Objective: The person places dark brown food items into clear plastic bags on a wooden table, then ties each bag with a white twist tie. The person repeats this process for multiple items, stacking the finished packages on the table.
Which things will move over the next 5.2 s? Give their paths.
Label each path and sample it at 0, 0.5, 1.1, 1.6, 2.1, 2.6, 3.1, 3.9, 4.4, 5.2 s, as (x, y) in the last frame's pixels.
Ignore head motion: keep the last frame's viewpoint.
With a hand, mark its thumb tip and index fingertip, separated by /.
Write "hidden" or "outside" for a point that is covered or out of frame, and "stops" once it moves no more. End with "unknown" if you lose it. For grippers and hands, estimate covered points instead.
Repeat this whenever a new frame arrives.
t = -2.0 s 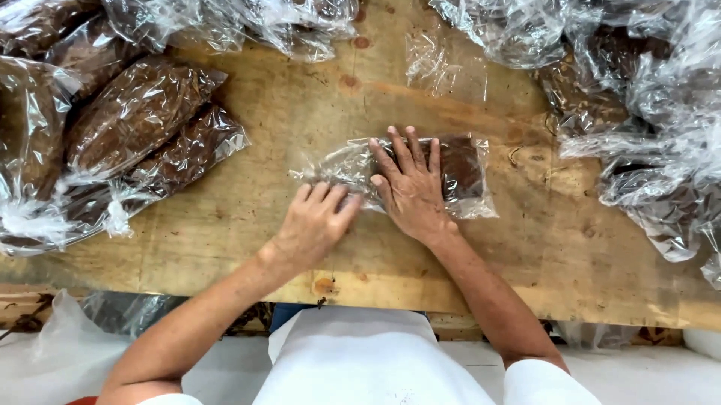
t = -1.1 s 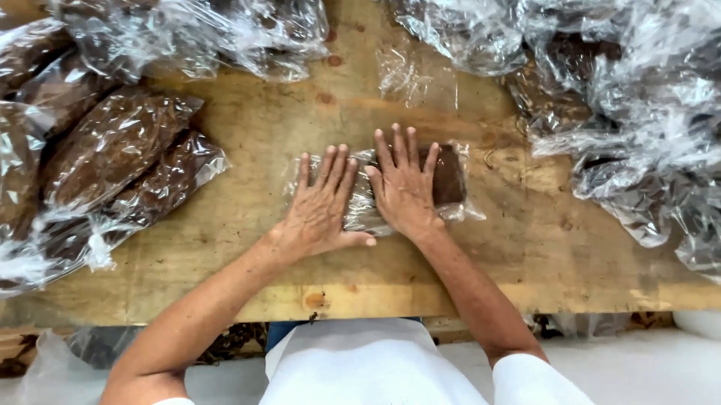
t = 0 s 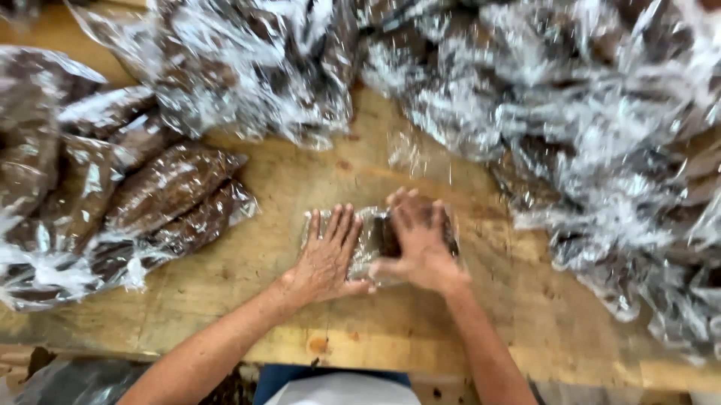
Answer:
clear plastic bag of dark brown leaves: (400, 239) (412, 246) (435, 251) (439, 262) (437, 264) (435, 271) (448, 276) (359, 261) (431, 243) (399, 231)
left hand: (376, 289)/(359, 220) (366, 293)/(354, 216) (375, 253)/(368, 235) (383, 269)/(341, 274) (361, 264)/(385, 247) (380, 292)/(403, 267) (371, 275)/(344, 274) (423, 286)/(420, 289) (426, 240)/(436, 239) (409, 230)/(408, 214)
right hand: (367, 273)/(385, 202) (358, 303)/(360, 215) (367, 262)/(372, 223) (376, 267)/(385, 268) (376, 267)/(380, 267) (383, 267)/(382, 271) (382, 277)/(388, 274) (438, 299)/(435, 288) (432, 254)/(442, 240) (417, 225)/(416, 224)

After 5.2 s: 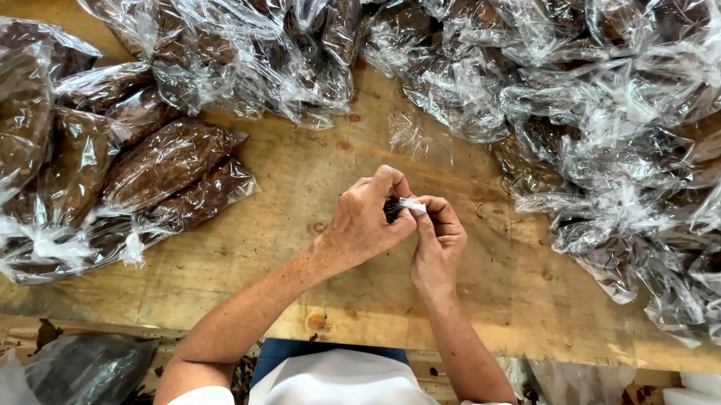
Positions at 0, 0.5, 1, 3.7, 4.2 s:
clear plastic bag of dark brown leaves: (395, 210) (378, 215) (361, 235) (110, 118) (77, 99)
clear plastic bag of mottled brown leaves: hidden hidden hidden (461, 193) (396, 230)
left hand: (406, 210)/(405, 193) (396, 218)/(400, 211) (348, 212)/(344, 207) (99, 181)/(96, 235) (368, 294)/(338, 236)
right hand: (414, 204)/(413, 203) (409, 209)/(403, 210) (367, 266)/(374, 200) (466, 206)/(476, 193) (401, 256)/(397, 234)

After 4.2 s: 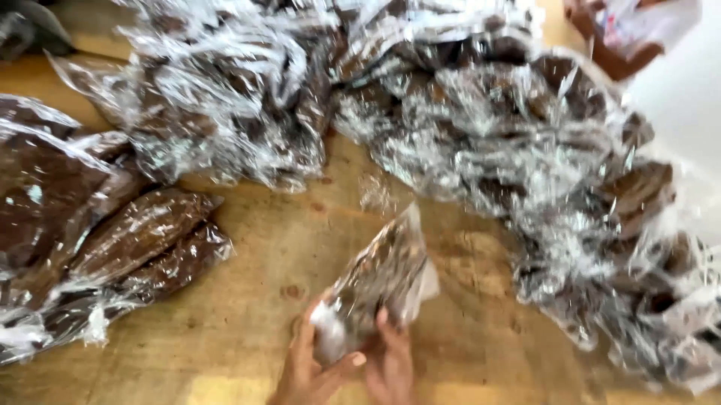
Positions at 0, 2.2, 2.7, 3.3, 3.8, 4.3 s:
clear plastic bag of mottled brown leaves: (377, 287) (336, 342) (325, 349) (345, 341) (331, 326) (385, 347)
right hand: (383, 312)/(378, 290) (400, 356)/(397, 345) (390, 356)/(393, 346) (414, 346)/(416, 336) (379, 360)/(383, 316) (471, 324)/(468, 312)

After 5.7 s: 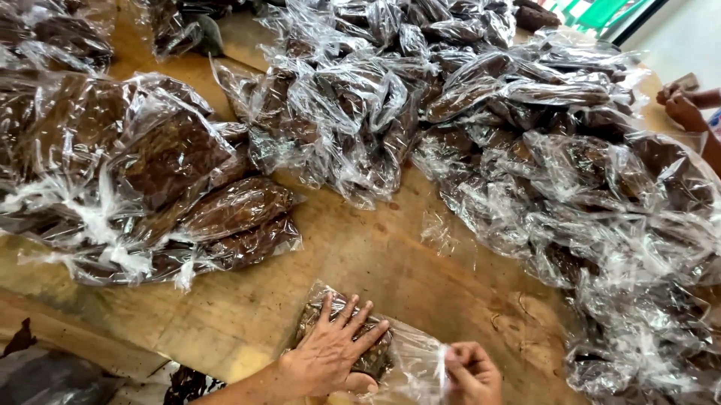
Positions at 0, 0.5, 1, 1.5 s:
right hand: (448, 358)/(461, 365) (412, 363)/(419, 339) (446, 386)/(447, 380) (408, 365)/(414, 350)

